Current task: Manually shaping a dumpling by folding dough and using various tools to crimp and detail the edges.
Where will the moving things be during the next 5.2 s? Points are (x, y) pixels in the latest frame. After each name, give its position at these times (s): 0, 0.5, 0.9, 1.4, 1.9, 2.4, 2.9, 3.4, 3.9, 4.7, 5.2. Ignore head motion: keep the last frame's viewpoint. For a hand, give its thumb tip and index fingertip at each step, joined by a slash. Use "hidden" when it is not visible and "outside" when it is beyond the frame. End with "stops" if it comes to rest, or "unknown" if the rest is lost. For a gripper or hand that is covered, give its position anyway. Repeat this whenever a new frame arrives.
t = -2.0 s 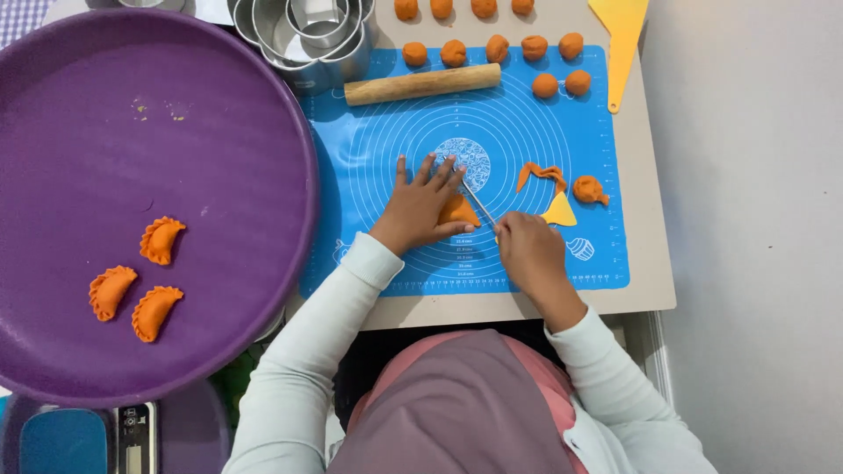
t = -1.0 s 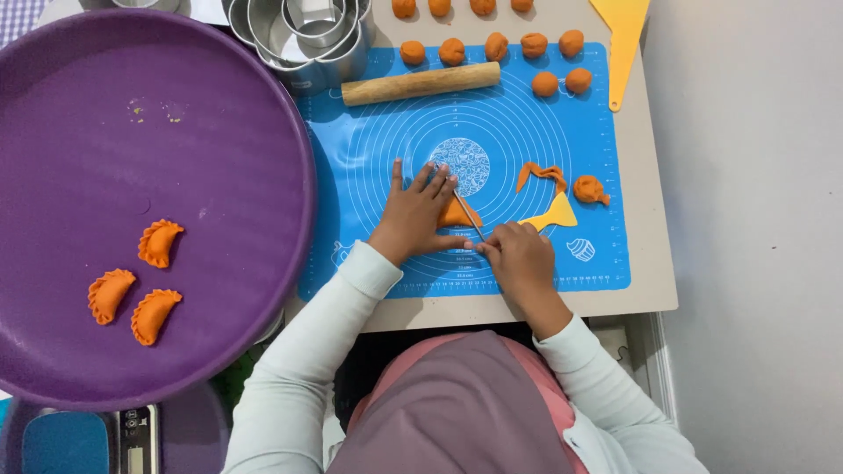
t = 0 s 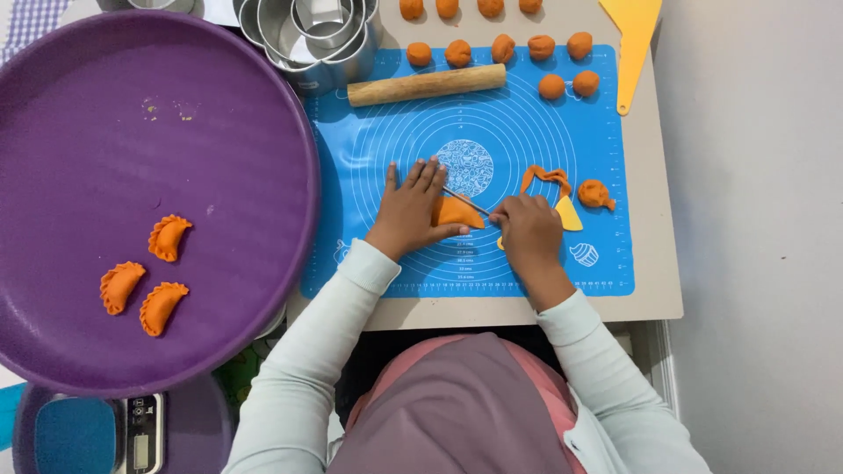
orange folded dumpling: (456, 212) (456, 212) (456, 212) (456, 212) (456, 212) (456, 212) (456, 212) (456, 212) (456, 212) (433, 210) (446, 157)
thin metal stick: (468, 201) (454, 204) (452, 193) (434, 206) (425, 202) (424, 212) (414, 211) (462, 158) (507, 124) (510, 130) (510, 130)
left hand: (471, 229)/(445, 168) (454, 240)/(422, 189) (460, 234)/(417, 182) (451, 260)/(406, 216) (444, 250)/(389, 211) (466, 285)/(411, 240) (439, 264)/(378, 228) (423, 260)/(380, 222) (421, 259)/(380, 222) (378, 248)/(382, 235) (414, 225)/(409, 198)
right hand: (494, 213)/(500, 214) (478, 197)/(487, 197) (478, 184)/(485, 183) (451, 185)/(455, 182) (442, 178)/(447, 176) (421, 190)/(432, 184) (423, 179)/(429, 180) (512, 151)/(513, 155) (555, 124)/(560, 126) (441, 224)/(444, 212) (450, 166)/(453, 159)

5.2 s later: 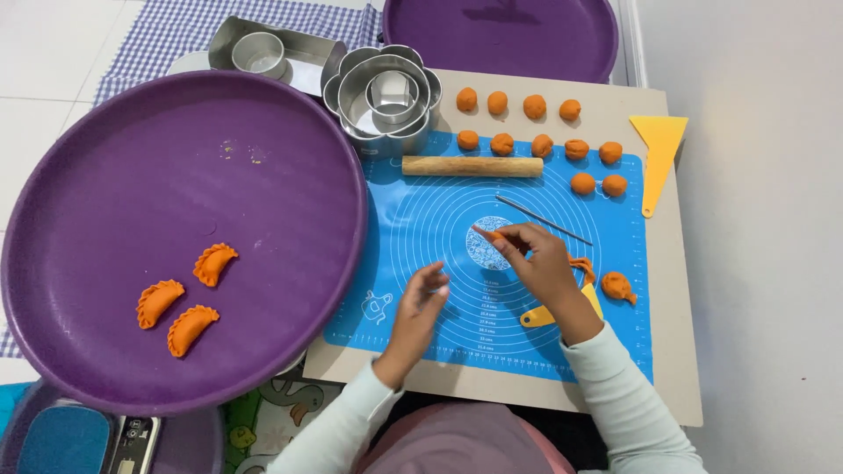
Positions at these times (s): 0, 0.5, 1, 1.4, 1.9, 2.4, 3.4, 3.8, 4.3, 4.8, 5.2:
small yellow spatula: (545, 315) (545, 315) (570, 301) (572, 254) (621, 233) stops
orange dough scrap: (580, 265) (580, 265) (580, 265) (580, 265) (580, 265) (569, 265) (550, 265) (572, 269) (603, 274) (639, 280) (637, 281)
left hand: (448, 291)/(447, 266) (476, 242)/(476, 230) stops
right hand: (489, 243)/(492, 237) (501, 302)/(501, 281) (548, 320)/(540, 308) (577, 262)/(573, 264) (561, 244)/(566, 227) (569, 269)/(567, 257) (556, 270)/(557, 261) (632, 279)/(611, 279) (680, 287)/(650, 295) (666, 272)/(650, 258) (661, 270)/(658, 264)

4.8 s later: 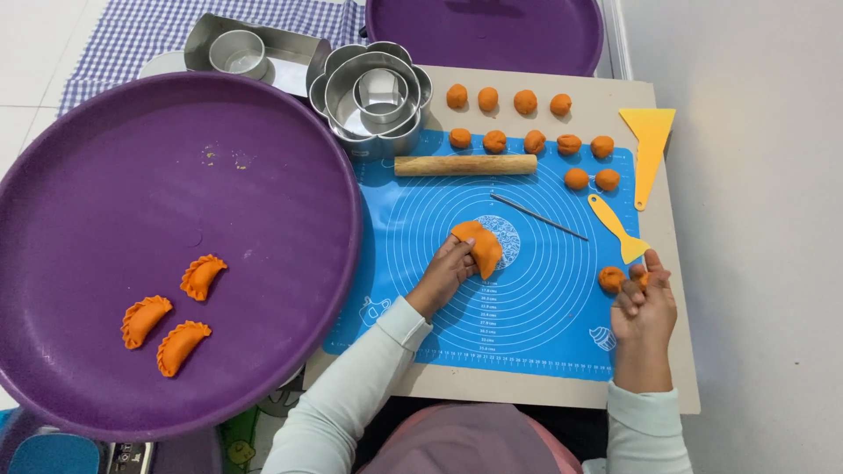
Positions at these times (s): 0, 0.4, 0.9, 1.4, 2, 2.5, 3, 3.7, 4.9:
orange folded dumpling: (481, 246) (481, 247) (481, 248) (481, 246) (482, 247) (481, 246) (482, 247) (482, 247) (481, 264)
orange dough scrap: (641, 278) (640, 279) (658, 280) (650, 278) (632, 274) (629, 278) (634, 277) (627, 279) (592, 245)
left hand: (473, 239)/(476, 226) (472, 240)/(476, 227) (471, 241)/(477, 227) (473, 239)/(478, 226) (472, 239)/(478, 228) (473, 240)/(477, 228) (473, 240)/(478, 229) (474, 240)/(479, 227) (481, 263)/(487, 243)
right hand: (664, 266)/(648, 253) (659, 265)/(656, 259) (705, 287)/(656, 269) (657, 268)/(653, 264) (642, 268)/(632, 256) (662, 268)/(631, 269) (639, 266)/(624, 261) (618, 272)/(619, 254) (470, 236)/(462, 237)

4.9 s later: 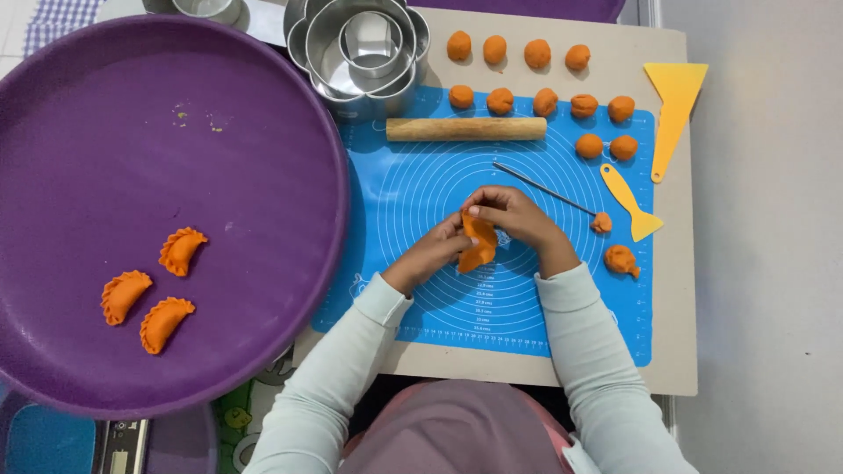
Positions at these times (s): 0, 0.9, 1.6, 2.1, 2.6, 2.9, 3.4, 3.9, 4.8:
orange folded dumpling: (478, 241) (478, 238) (476, 237) (477, 237) (475, 230) (473, 220) stops
left hand: (478, 240)/(486, 217) (472, 226)/(481, 214) (472, 225)/(481, 212) (472, 226)/(481, 211) (473, 223)/(480, 208) (468, 220)/(472, 200) stops
right hand: (467, 210)/(458, 210) (468, 205)/(465, 205) (467, 208)/(465, 205) (466, 207)/(467, 210) (470, 199)/(465, 194) (492, 177)/(496, 186) (474, 191)/(471, 194) (471, 197)/(470, 200) (506, 169)/(508, 160)

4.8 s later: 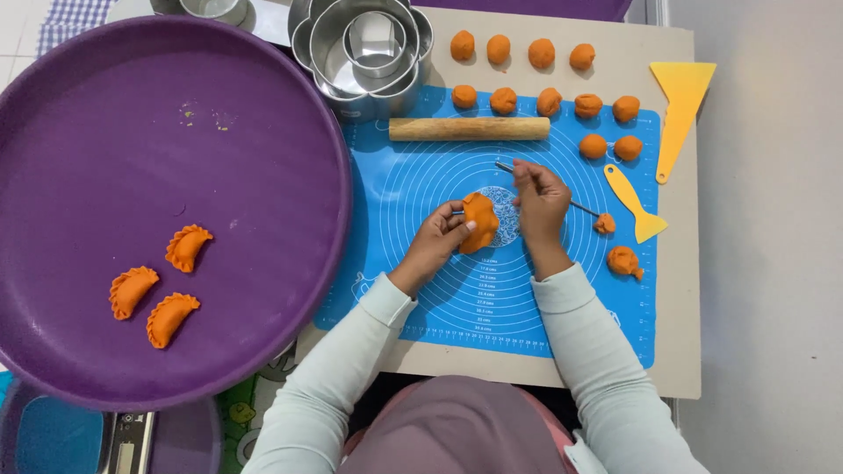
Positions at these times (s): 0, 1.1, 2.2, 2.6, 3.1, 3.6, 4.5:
right hand: (510, 169)/(512, 159) (477, 187)/(470, 192) (480, 195)/(480, 206) (479, 200)/(479, 189) (477, 203)/(477, 202) (483, 194)/(474, 189) (477, 198)/(476, 196)

